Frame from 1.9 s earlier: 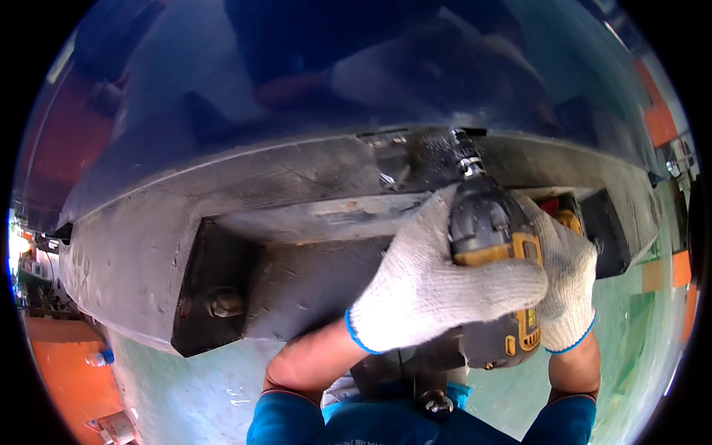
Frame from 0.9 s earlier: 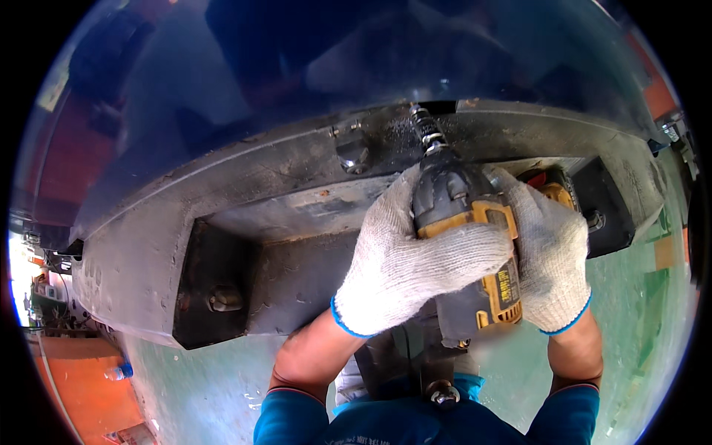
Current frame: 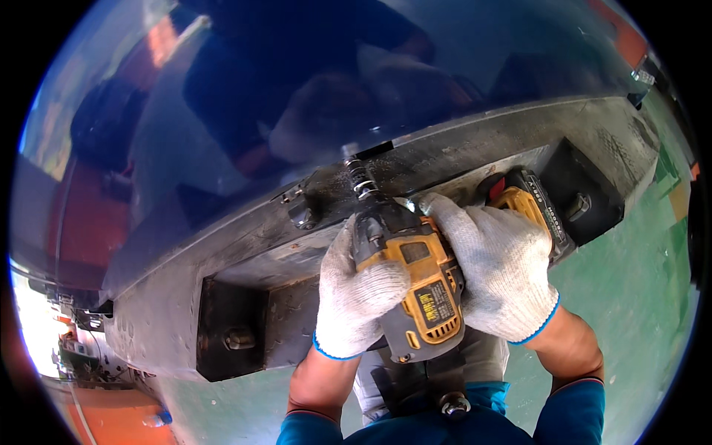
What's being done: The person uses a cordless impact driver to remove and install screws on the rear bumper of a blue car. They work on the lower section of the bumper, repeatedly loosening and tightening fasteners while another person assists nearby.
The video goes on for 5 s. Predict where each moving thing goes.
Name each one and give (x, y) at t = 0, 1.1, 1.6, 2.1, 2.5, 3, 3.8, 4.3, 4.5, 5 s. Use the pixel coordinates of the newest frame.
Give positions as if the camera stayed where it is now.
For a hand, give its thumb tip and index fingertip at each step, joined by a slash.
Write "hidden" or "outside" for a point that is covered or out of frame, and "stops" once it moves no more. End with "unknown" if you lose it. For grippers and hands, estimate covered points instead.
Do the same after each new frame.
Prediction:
yellow and black cordless impact driver: (421, 267) (424, 263) (433, 252) (439, 245) (427, 253) (428, 254) (423, 238) stops
left hand: (403, 281)/(391, 209) (423, 266)/(405, 207) (422, 243)/(421, 208) (432, 236)/(433, 204) (404, 220)/(422, 203) (399, 214)/(418, 204) (400, 213)/(408, 188) (403, 212)/(410, 187) (400, 209)/(410, 188) (414, 197)/(328, 164)
right hand: (428, 277)/(435, 199) (432, 270)/(437, 200) (442, 257)/(441, 192) (448, 242)/(457, 183) (416, 245)/(437, 184) (420, 237)/(441, 191) (439, 223)/(436, 189) (440, 220)/(437, 188) (441, 217)/(442, 188) (444, 222)/(425, 164)

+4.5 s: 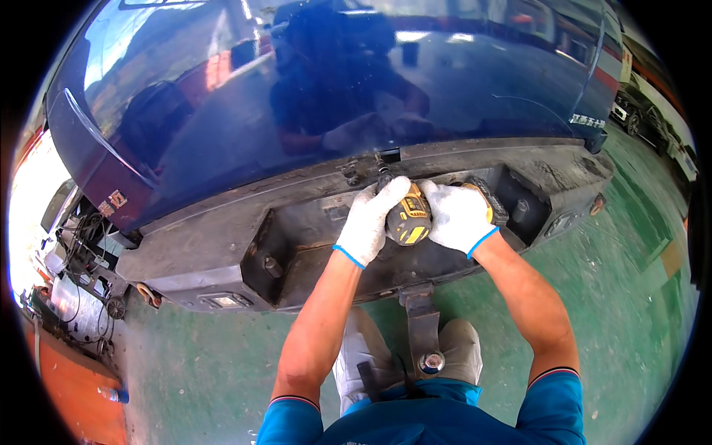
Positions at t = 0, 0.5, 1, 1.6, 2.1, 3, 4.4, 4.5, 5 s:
yellow and black cordless impact driver: (412, 211) (414, 217) (411, 220) (408, 215) (406, 215) (437, 260) (427, 264) stops
left hand: (401, 179)/(407, 185) (408, 181)/(362, 170) (407, 178)/(371, 167) (398, 175)/(366, 166) (397, 172)/(371, 169) (372, 162)/(358, 170) (364, 166)/(361, 171) (368, 165)/(364, 171) (368, 250)/(366, 253)
right hand: (424, 212)/(426, 193) (426, 216)/(417, 177) (420, 220)/(413, 186) (421, 218)/(414, 188) (421, 217)/(413, 186) (448, 256)/(437, 230) (445, 259)/(440, 240) (445, 260)/(439, 241) (451, 261)/(435, 233)

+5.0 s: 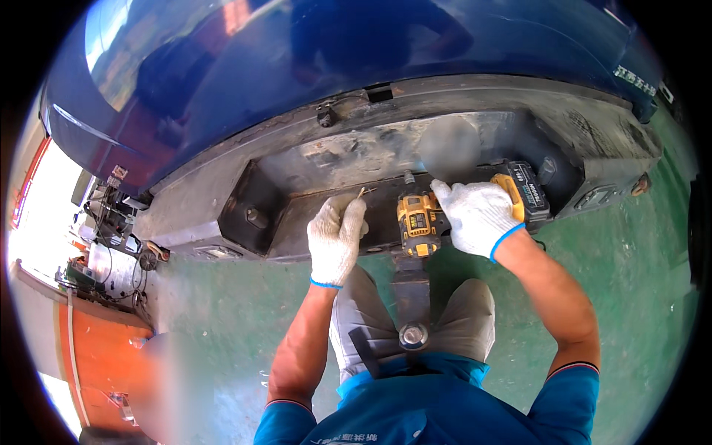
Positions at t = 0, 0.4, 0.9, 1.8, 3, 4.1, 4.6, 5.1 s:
yellow and black cordless impact driver: (423, 220) (440, 225) (439, 227) (422, 222) stops
small brass screw: (362, 192) (359, 206) (356, 211) (355, 212) (337, 206) hidden hidden hidden
small black backup camera: (325, 116) (325, 116) (325, 116) (325, 116) (325, 116) (339, 115) (352, 108) (354, 105)
left hand: (358, 201)/(359, 204) (355, 215)/(352, 210) (357, 222)/(350, 213) (357, 220)/(349, 212) (333, 214)/(319, 203) (343, 116)/(339, 107) (361, 111)/(345, 106) (360, 107)/(345, 102)
right hand: (460, 219)/(443, 184) (468, 238)/(455, 189) (466, 238)/(451, 189) (396, 201)/(368, 158) (474, 221)/(476, 190) (450, 250)/(450, 240) (406, 129)/(399, 105) (392, 127)/(378, 103)

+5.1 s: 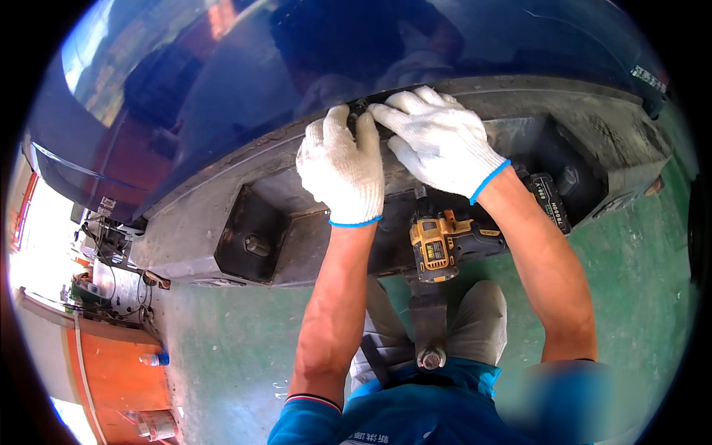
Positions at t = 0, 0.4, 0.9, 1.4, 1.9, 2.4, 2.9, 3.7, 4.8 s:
small black backup camera: (355, 115) (358, 115) (355, 115) (355, 116) (354, 116) (355, 116) (355, 116) (356, 116) (372, 113)
left hand: (362, 115)/(345, 110) (365, 121)/(347, 106) (357, 124)/(352, 107) (357, 122)/(348, 105) (359, 122)/(349, 104) (357, 123)/(348, 104) (355, 124)/(349, 104) (333, 140)/(319, 120) (369, 121)/(352, 110)

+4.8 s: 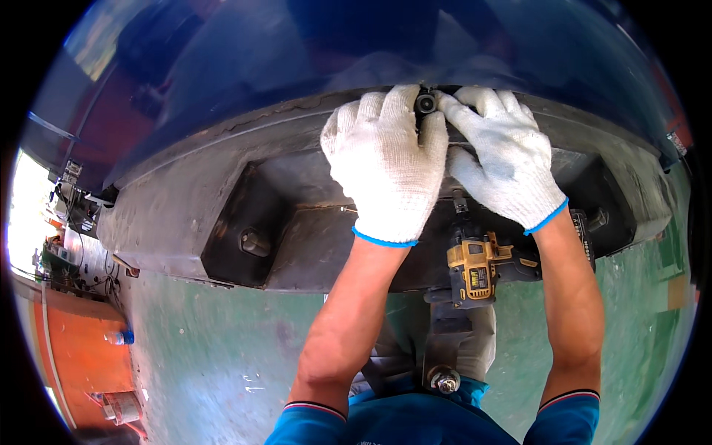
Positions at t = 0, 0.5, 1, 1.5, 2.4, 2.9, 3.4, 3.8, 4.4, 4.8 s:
small brass screw: (405, 213) (405, 213) (405, 213) (405, 213) (405, 213) (405, 213) (405, 213) (405, 213) (391, 214) (381, 214)
small black backup camera: (426, 103) (426, 103) (424, 103) (429, 103) (425, 101) (469, 104) stops
left hand: (429, 113)/(411, 94) (430, 113)/(411, 90) (427, 114)/(405, 87) (434, 122)/(409, 110) (432, 108)/(406, 106) (474, 106)/(450, 104) (463, 135)/(435, 110) (374, 213)/(367, 200) (394, 211)/(395, 197) (398, 207)/(396, 203)
right hand: (459, 148)/(443, 99) (460, 147)/(445, 101) (458, 147)/(443, 100) (466, 148)/(445, 99) (462, 147)/(444, 97) (520, 187)/(519, 126) (515, 389)/(500, 378) outside/(434, 441) (510, 273)/(508, 231) (506, 262)/(498, 217)

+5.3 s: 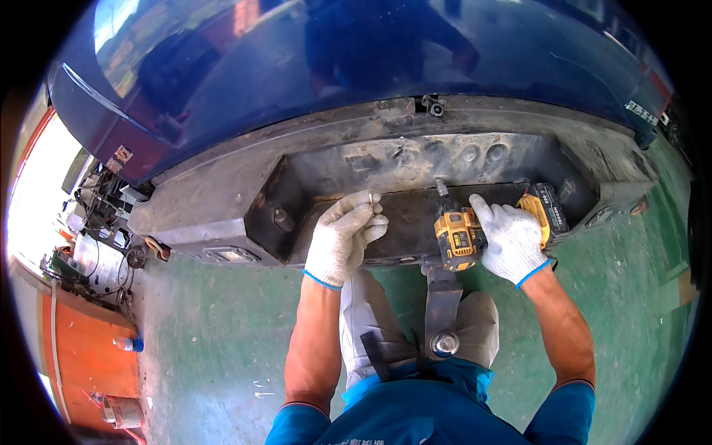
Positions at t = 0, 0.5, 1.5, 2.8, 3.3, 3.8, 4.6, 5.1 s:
yellow and black cordless impact driver: (461, 234) (464, 263) (468, 318) (468, 321) (466, 319) (465, 308) (454, 288) (450, 258)
small brass screw: (372, 200) hidden hidden (408, 234) (413, 235) (408, 222) (402, 190) (402, 154)
left hand: (362, 202)/(372, 196) (366, 206)/(374, 197) (406, 230)/(431, 221) (381, 223)/(408, 211) (391, 221)/(419, 211) (386, 208)/(417, 204) (393, 198)/(414, 188) (396, 172)/(400, 160)
right hand: (492, 238)/(478, 198) (477, 266)/(479, 216) (479, 303)/(473, 255) (474, 305)/(472, 255) (478, 295)/(471, 264) (476, 293)/(470, 254) (461, 286)/(462, 226) (459, 259)/(462, 196)

